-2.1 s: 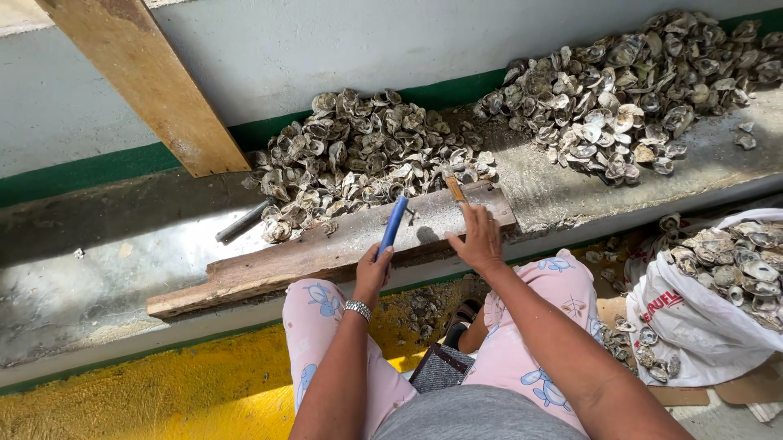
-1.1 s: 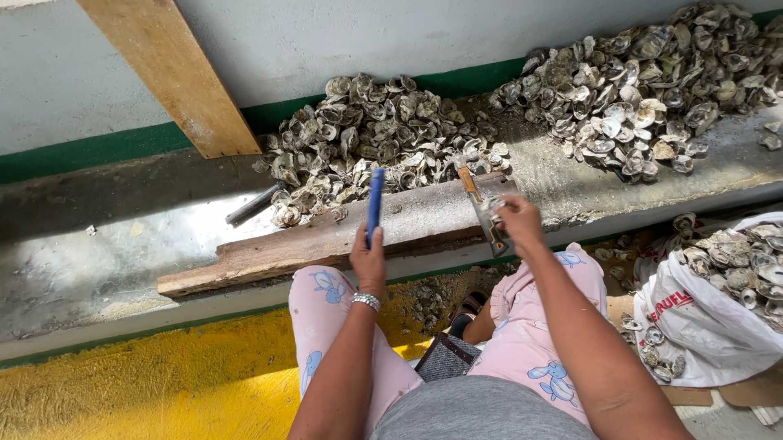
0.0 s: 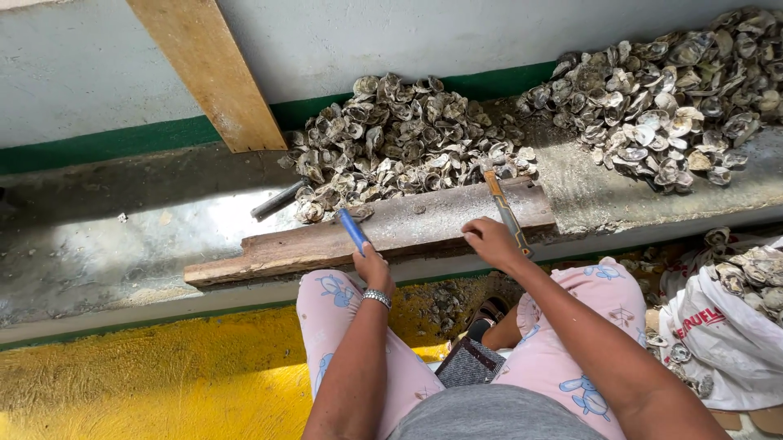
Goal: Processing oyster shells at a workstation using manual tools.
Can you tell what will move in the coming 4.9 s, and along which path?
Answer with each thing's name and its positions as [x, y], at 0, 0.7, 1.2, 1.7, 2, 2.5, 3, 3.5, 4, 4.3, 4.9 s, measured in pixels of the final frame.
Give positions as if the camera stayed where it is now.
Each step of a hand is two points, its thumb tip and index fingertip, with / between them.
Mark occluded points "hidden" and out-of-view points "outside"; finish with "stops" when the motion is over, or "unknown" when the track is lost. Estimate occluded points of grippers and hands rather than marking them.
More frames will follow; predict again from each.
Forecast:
blue-handled punch tool: [354, 230] [343, 211] [351, 213] [355, 215] [357, 215] [359, 217] [359, 217] [352, 215] [359, 211] stops
small brownish shell piece: [361, 213] [373, 205] [421, 224] [442, 215] [605, 224] hidden hidden hidden hidden hidden hidden
left hand: [364, 242]/[369, 244] [355, 229]/[356, 224] [363, 229]/[364, 226] [366, 232]/[370, 233] [368, 232]/[373, 232] [369, 235]/[372, 234] [368, 234]/[371, 234] [366, 233]/[368, 231] [371, 231]/[374, 229] stops
right hand: [467, 235]/[464, 230] [379, 223]/[374, 207] [432, 235]/[423, 223] [447, 225]/[439, 214] [603, 230]/[602, 217] [441, 250]/[438, 223] [490, 232]/[481, 227] [613, 246]/[617, 235] [442, 202]/[437, 201] [436, 149]/[433, 129] [460, 154]/[449, 137]

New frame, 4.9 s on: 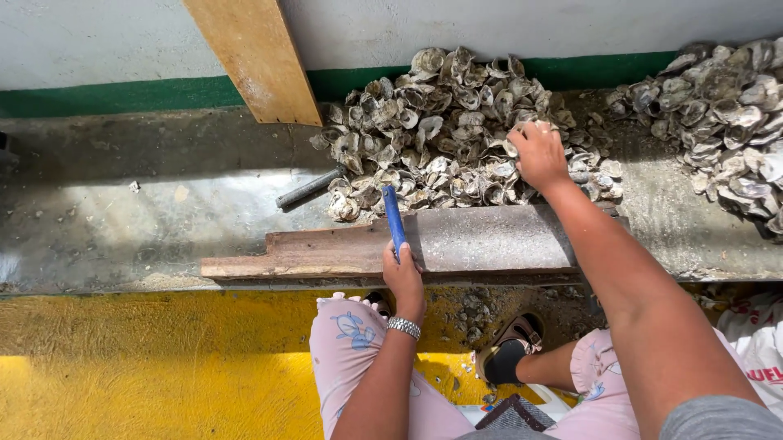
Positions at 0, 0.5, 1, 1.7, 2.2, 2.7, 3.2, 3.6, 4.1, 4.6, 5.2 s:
blue-handled punch tool: [394, 219] [413, 220] [429, 219] [404, 224] [402, 218] [403, 215] [414, 224] [423, 226] [449, 236] [454, 243] [438, 237]
claw hammer: [572, 243] [572, 243] [572, 243] [572, 243] [572, 243] [572, 243] [572, 243] [557, 228] [559, 249] [519, 235] [562, 218]
oyster shell: [514, 145] [519, 212] [480, 236] hidden hidden hidden hidden hidden hidden hidden hidden
oyster shell: hidden hidden hidden hidden hidden [514, 107] [476, 244] stops
left hand: [404, 245]/[405, 238] [418, 246]/[420, 240] [440, 245]/[435, 252] [422, 246]/[418, 250] [420, 242]/[418, 245] [422, 240]/[419, 241] [428, 247]/[423, 254] [422, 255]/[426, 265] [446, 261]/[437, 260] [447, 268]/[436, 269] [442, 267]/[429, 266]
right hand: [520, 158]/[510, 136] [511, 223]/[511, 197] [486, 241]/[484, 223] [463, 184]/[486, 151] [498, 119]/[498, 98] [527, 102]/[530, 100] [517, 256]/[524, 236] [554, 251]/[571, 244] [570, 300]/[562, 292] [525, 313]/[525, 289] [568, 266]/[581, 256]

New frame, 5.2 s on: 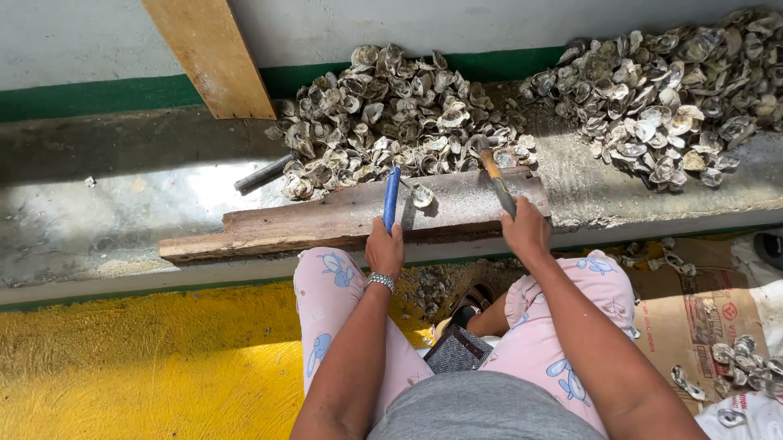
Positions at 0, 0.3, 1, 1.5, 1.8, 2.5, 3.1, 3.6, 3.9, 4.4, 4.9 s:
blue-handled punch tool: [391, 198] [385, 196] [388, 196] [372, 197] [360, 195] [351, 194] [357, 192] [359, 191] [362, 193] [375, 191] [381, 193]
oyster shell: [421, 196] [421, 196] [448, 228] [713, 222] hidden hidden hidden hidden hidden hidden hidden
oyster shell: hidden hidden hidden hidden hidden hidden [430, 149] [432, 162] [435, 178] [414, 200] [419, 205]
left hand: [397, 223]/[386, 225] [394, 220]/[386, 222] [394, 221]/[386, 220] [378, 222]/[371, 224] [373, 218]/[370, 222] [370, 215]/[362, 216] [371, 213]/[364, 213] [374, 213]/[367, 214] [375, 214]/[367, 214] [379, 213]/[375, 217] [384, 215]/[379, 217]
right hand: [502, 214]/[512, 206] [488, 217]/[497, 192] [457, 227]/[460, 229] [688, 232]/[706, 225] [590, 204]/[590, 200] [462, 211]/[466, 209] [436, 158]/[439, 161] [440, 164]/[438, 162] [444, 178]/[441, 177] [425, 205]/[427, 199] [432, 200]/[434, 205]

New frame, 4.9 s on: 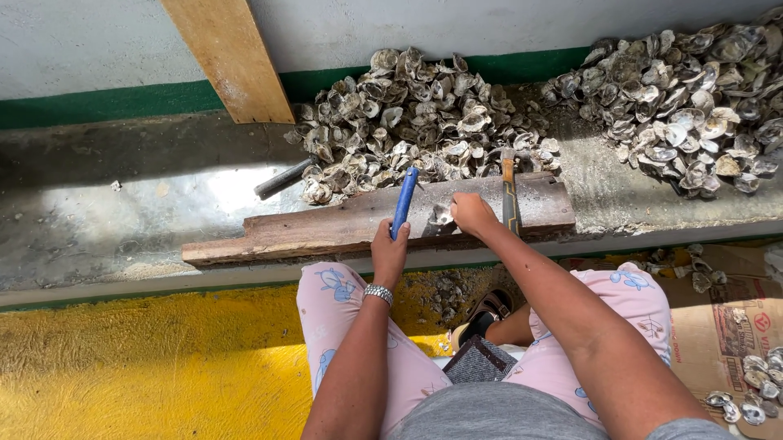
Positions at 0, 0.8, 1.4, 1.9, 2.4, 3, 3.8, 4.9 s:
blue-handled punch tool: [404, 202] [416, 208] [423, 216] [423, 214] [423, 215] [429, 219] [430, 209] [421, 230]
claw hammer: [510, 198] [510, 198] [515, 188] [486, 201] [493, 199] [512, 185] [516, 203] [516, 203]
oyster shell: [442, 214] [445, 207] [445, 207] [445, 207] [445, 207] [445, 207] [477, 215] [556, 202]
left hand: [406, 225]/[400, 226] [412, 226]/[405, 230] [417, 235]/[406, 234] [415, 239]/[405, 237] [415, 239]/[404, 240] [422, 242]/[411, 241] [428, 234]/[417, 226] [416, 253]/[406, 243]
right hand: [455, 208]/[458, 213] [476, 198]/[479, 182] [508, 224]/[512, 221] [493, 256]/[499, 229] [495, 248]/[500, 226] [522, 213]/[534, 190] [479, 212]/[486, 201] [555, 205]/[561, 195]

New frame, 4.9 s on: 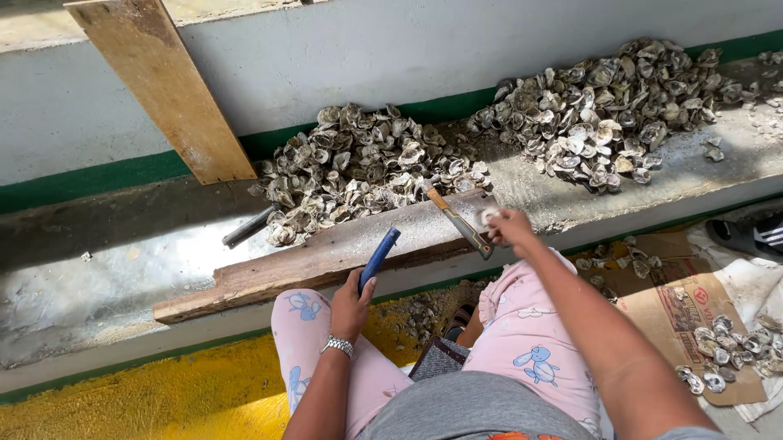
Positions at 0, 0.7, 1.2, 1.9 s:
blue-handled punch tool: [378, 258] [359, 254] stops
oyster shell: [489, 218] [679, 257] hidden hidden
left hand: [376, 278]/[366, 272] [361, 274]/[353, 270] stops
right hand: [491, 221]/[496, 213] [652, 257]/[648, 275] [529, 235]/[523, 232] [550, 159]/[570, 137]

